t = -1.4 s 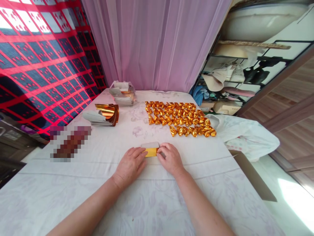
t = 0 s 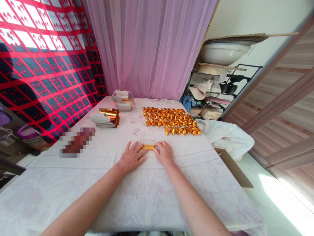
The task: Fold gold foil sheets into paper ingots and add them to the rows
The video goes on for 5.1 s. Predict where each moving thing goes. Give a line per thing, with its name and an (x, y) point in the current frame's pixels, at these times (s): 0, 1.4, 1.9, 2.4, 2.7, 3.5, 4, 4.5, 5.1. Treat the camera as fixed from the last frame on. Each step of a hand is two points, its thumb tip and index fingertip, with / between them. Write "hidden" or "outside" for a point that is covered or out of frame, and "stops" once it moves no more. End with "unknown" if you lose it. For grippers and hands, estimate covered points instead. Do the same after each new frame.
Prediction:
left hand: (146, 157)/(148, 150) (141, 157)/(144, 153) (142, 151)/(145, 151) (144, 149)/(144, 151) (143, 149)/(144, 150) (142, 149)/(142, 151) (141, 149)/(141, 150) (142, 154)/(146, 149) (142, 155)/(145, 149)
right hand: (155, 148)/(154, 146) (154, 147)/(151, 144) (149, 152)/(145, 150) (147, 152)/(145, 150) (147, 150)/(145, 151) (148, 147)/(148, 150) stops

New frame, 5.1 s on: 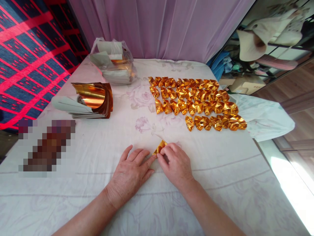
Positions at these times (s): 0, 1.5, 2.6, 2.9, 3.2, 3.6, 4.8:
right hand: (160, 153)/(161, 158) (162, 153)/(160, 155) (156, 154)/(159, 155) (160, 154)/(159, 152) (162, 153)/(159, 152) (162, 152)/(159, 151) (169, 153)/(160, 152)

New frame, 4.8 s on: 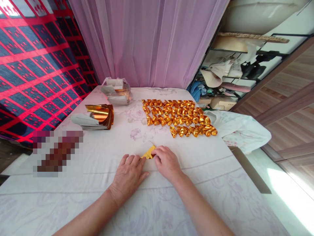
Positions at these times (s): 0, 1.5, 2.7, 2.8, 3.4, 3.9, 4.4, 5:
left hand: (146, 171)/(145, 159) (145, 152)/(144, 149) (140, 164)/(146, 157) (139, 164)/(146, 156) (139, 164)/(147, 157) (139, 164)/(148, 157) stops

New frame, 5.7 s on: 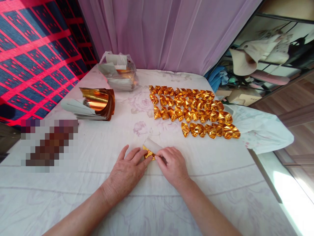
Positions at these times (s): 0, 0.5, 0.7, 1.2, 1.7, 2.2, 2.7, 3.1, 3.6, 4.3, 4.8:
left hand: (145, 164)/(152, 157) (145, 165)/(152, 157) (145, 165)/(152, 157) (146, 165)/(153, 156) (147, 165)/(153, 157) (147, 165)/(152, 157) (147, 165)/(153, 157) (147, 166)/(153, 157) (143, 163)/(152, 158) (140, 164)/(147, 163) (140, 165)/(149, 162)
right hand: (157, 155)/(158, 159) (157, 155)/(156, 157) (157, 156)/(153, 154) (159, 158)/(152, 156) (160, 155)/(155, 156) (158, 156)/(157, 158) (161, 155)/(158, 158) (162, 156)/(157, 156) (156, 158)/(152, 156) stops

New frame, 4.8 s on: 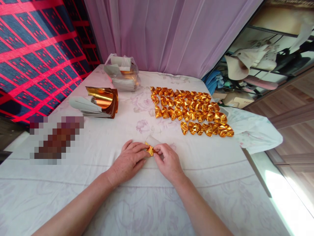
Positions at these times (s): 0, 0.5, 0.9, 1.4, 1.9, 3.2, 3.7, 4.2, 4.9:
right hand: (156, 154)/(153, 152) (156, 154)/(153, 152) (155, 154)/(153, 152) (156, 153)/(153, 153) (157, 154)/(153, 153) (159, 159)/(152, 155) (163, 160)/(158, 154) stops

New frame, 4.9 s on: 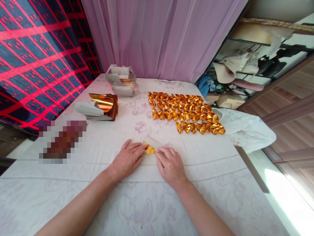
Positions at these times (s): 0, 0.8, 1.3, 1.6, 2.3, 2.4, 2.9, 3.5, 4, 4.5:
left hand: (141, 156)/(147, 153) (142, 153)/(147, 152) (147, 151)/(149, 148) (150, 150)/(149, 147) (150, 150)/(151, 149) (151, 151)/(151, 150) (150, 148)/(149, 150) (150, 145)/(148, 146) stops
right hand: (159, 158)/(154, 153) (155, 155)/(154, 154) (155, 154)/(153, 150) (156, 154)/(155, 149) (159, 152)/(156, 150) (159, 152)/(156, 151) (160, 149)/(159, 151) stops

